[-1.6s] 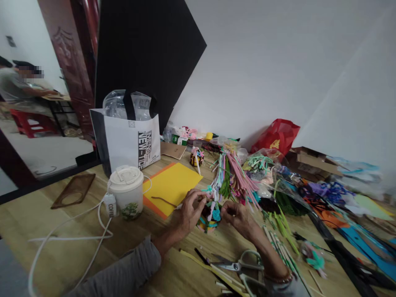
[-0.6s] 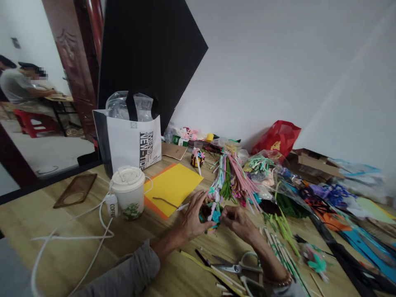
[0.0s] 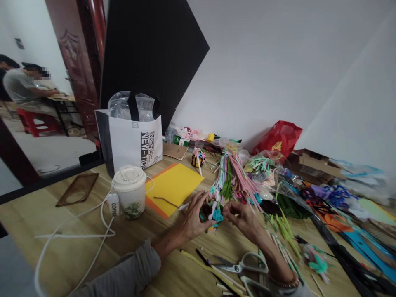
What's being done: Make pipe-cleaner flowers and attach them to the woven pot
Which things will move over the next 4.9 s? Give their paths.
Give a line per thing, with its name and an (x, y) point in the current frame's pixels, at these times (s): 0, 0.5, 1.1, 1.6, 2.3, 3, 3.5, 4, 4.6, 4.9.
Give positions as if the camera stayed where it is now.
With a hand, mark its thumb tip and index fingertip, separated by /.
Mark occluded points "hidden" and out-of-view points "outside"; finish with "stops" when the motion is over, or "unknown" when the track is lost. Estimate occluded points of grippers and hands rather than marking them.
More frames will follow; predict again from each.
left hand: (216, 223)/(209, 193) (216, 223)/(210, 193) (215, 222)/(210, 193) (216, 223)/(210, 193) (215, 219)/(209, 192) (213, 219)/(208, 192) (213, 218)/(208, 193) (211, 215)/(207, 193) (211, 229)/(205, 191) (211, 230)/(203, 191)
right hand: (224, 213)/(226, 217) (221, 214)/(221, 218) (220, 213)/(217, 216) (218, 213)/(218, 219) (221, 215)/(213, 212) (222, 215)/(216, 209) (226, 214)/(225, 216) (223, 212)/(223, 218) (224, 221)/(223, 218) (224, 221)/(224, 209)

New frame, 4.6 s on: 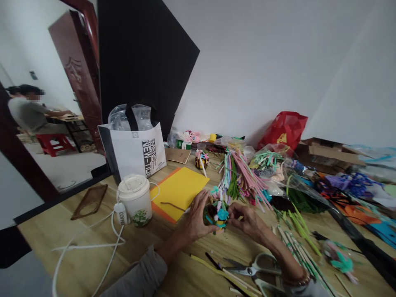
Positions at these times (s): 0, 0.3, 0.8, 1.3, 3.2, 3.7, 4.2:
left hand: (219, 231)/(209, 192) (219, 232)/(207, 193) (216, 230)/(209, 193) (216, 230)/(209, 192) (214, 230)/(211, 193) (209, 224)/(210, 193) (201, 213)/(203, 190)
right hand: (231, 221)/(230, 219) (232, 222)/(230, 209) (229, 226)/(224, 207) (227, 225)/(225, 212) (225, 227)/(226, 218) unknown

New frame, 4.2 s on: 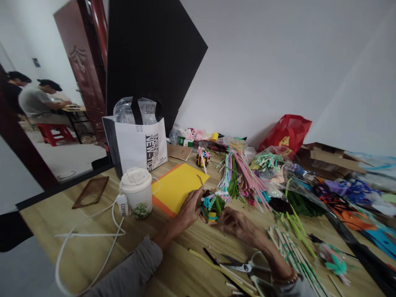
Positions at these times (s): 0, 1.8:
left hand: (200, 209)/(203, 187) (158, 190)/(146, 181)
right hand: (221, 227)/(222, 223) (230, 250)/(227, 249)

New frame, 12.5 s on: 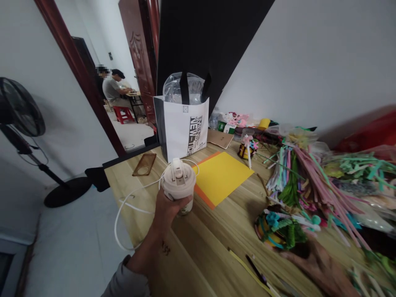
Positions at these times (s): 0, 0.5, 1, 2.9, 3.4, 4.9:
white lidded cup: (179, 186) (180, 184) (180, 181) (177, 177) stops
left hand: (192, 195)/(177, 175) (190, 188)/(159, 158) (192, 182)/(171, 146) (274, 251)/(277, 205) stops

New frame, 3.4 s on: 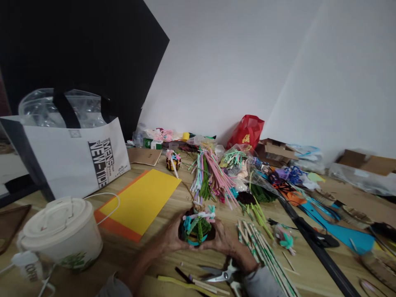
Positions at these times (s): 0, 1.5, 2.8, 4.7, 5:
right hand: (201, 252)/(201, 220) (211, 213)/(206, 207) unknown

